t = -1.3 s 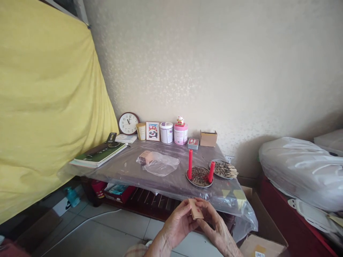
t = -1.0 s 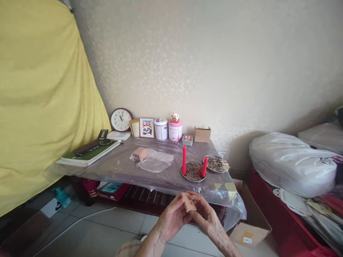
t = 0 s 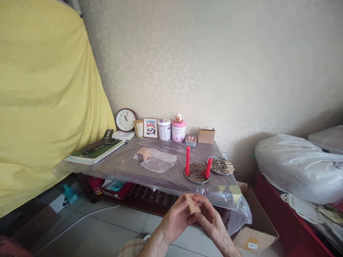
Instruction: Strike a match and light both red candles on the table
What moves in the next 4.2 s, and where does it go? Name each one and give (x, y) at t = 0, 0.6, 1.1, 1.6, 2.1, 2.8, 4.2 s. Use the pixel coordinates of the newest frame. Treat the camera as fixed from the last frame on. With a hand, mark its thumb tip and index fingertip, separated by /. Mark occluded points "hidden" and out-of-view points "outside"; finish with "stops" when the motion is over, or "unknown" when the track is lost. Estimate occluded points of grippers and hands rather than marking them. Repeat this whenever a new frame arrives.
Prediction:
small brown matchbox: (193, 203) (193, 203) (192, 201) (193, 201) (195, 211) (193, 214) (190, 218)
left hand: (187, 200)/(194, 196) (188, 201)/(194, 195) (188, 199)/(193, 192) (189, 200)/(195, 192) (190, 204)/(199, 202) (190, 207)/(200, 211) (189, 210)/(198, 207)
right hand: (196, 211)/(192, 199) (195, 210)/(193, 197) (195, 208)/(193, 197) (195, 208)/(195, 202) (204, 200)/(202, 203) (202, 206)/(201, 206) (203, 212)/(202, 215)

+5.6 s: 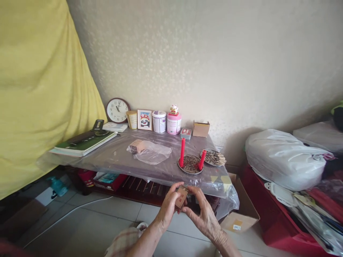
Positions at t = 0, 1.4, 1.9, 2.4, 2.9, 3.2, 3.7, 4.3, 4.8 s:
small brown matchbox: (181, 196) (187, 194) (190, 194) stops
left hand: (179, 193)/(183, 184) (182, 190)/(186, 185) (188, 195)/(191, 187) (192, 198)/(192, 189) (192, 200)/(193, 191) (189, 197)/(190, 189) (187, 195)/(189, 187) (189, 197)/(191, 188) (190, 196)/(191, 189)
right hand: (184, 208)/(187, 188) (188, 203)/(191, 189) (193, 200)/(194, 188) (196, 196)/(197, 186) (195, 198)/(196, 187) (204, 192)/(203, 185) (208, 189)/(204, 185) (204, 193)/(200, 189) (204, 192)/(202, 188)

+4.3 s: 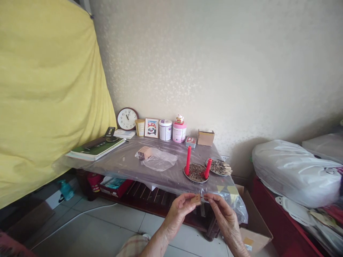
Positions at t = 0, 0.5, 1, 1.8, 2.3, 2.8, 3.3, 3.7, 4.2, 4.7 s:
wooden match: (204, 198) (204, 198) (203, 198) (202, 192) (198, 192) (201, 195) (204, 196) (202, 199) (202, 200) (205, 199)
left hand: (195, 204)/(197, 196) (196, 203)/(197, 197) (195, 203)/(197, 196) (190, 195)/(193, 193) (190, 195)/(193, 194) (193, 196)/(195, 195) (197, 199)/(199, 198) (194, 200)/(196, 200) stops
right hand: (209, 200)/(206, 197) (210, 200)/(207, 196) (207, 202)/(205, 198) (209, 192)/(206, 191) (205, 198)/(201, 195) (205, 202)/(202, 197) (210, 205)/(206, 197) (208, 208)/(204, 201) (211, 207)/(206, 203) (215, 209)/(211, 205)

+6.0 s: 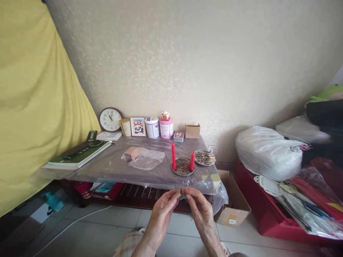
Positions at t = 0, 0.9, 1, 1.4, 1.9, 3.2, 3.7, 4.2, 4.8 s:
small brown matchbox: (177, 196) (178, 195) (178, 195) (180, 194) (170, 193) (166, 194) (173, 194) (191, 191) (190, 194)
wooden match: (181, 191) (183, 191) (186, 191) (193, 184) (195, 185) (198, 183) (201, 170) (201, 159) (199, 153)
left hand: (176, 197)/(178, 191) (175, 195)/(178, 193) (175, 195)/(178, 193) (175, 196)/(179, 193) (167, 194)/(169, 191) (162, 195)/(165, 193) (170, 194)/(172, 192) (188, 191)/(190, 190) (187, 193)/(190, 193)
right hand: (188, 197)/(185, 192) (190, 197)/(186, 193) (194, 198)/(190, 194) (196, 189)/(194, 186) (201, 188)/(198, 187) (204, 183)/(202, 184) (207, 171)/(207, 171) (206, 160)/(206, 161) (204, 153)/(204, 154)

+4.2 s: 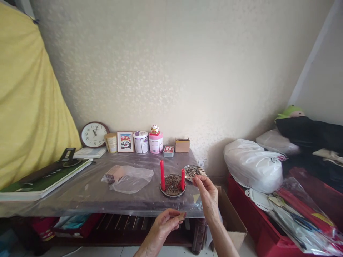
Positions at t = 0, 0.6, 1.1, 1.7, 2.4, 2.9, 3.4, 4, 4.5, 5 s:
small brown matchbox: (181, 217) (181, 220) (183, 223) (183, 224) (184, 224) (184, 224) (183, 224) (181, 217) (180, 216) (178, 215)
wooden match: (191, 177) (188, 169) (187, 168) (186, 168) (186, 168) (186, 167) (186, 166) (174, 169) (165, 165) (163, 161)
left hand: (178, 217)/(180, 215) (177, 220)/(180, 218) (178, 224)/(182, 221) (179, 226)/(183, 222) (180, 228)/(183, 222) (179, 228)/(183, 222) (179, 227)/(183, 221) (179, 219)/(180, 216) (176, 216)/(178, 215) (176, 215)/(177, 214)
right hand: (196, 177)/(195, 178) (193, 170)/(194, 171) (191, 169)/(192, 171) (190, 169)/(191, 170) (190, 169)/(191, 170) (190, 169)/(191, 170) (190, 169)/(192, 169) (179, 171)/(179, 172) (168, 167)/(170, 168) (166, 163)/(167, 164)

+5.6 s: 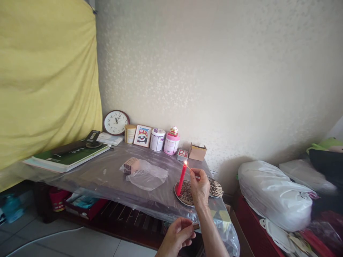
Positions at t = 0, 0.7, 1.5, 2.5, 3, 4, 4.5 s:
small brown matchbox: (195, 226) (196, 228) (195, 229) (198, 236) (199, 238) stops
wooden match: (188, 167) (189, 167) (242, 169) (231, 194) (249, 195) (218, 195) (215, 193)
left hand: (194, 225)/(192, 225) (194, 226)/(192, 226) (194, 228)/(193, 229) (196, 234)/(194, 235) (196, 235)/(194, 237) (198, 237)/(196, 239) (198, 238)/(196, 241)
right hand: (192, 170)/(191, 171) (193, 171)/(191, 171) (242, 176)/(240, 176) (238, 199)/(236, 200) (250, 201)/(245, 202) (222, 197)/(220, 199) (219, 196)/(217, 197)

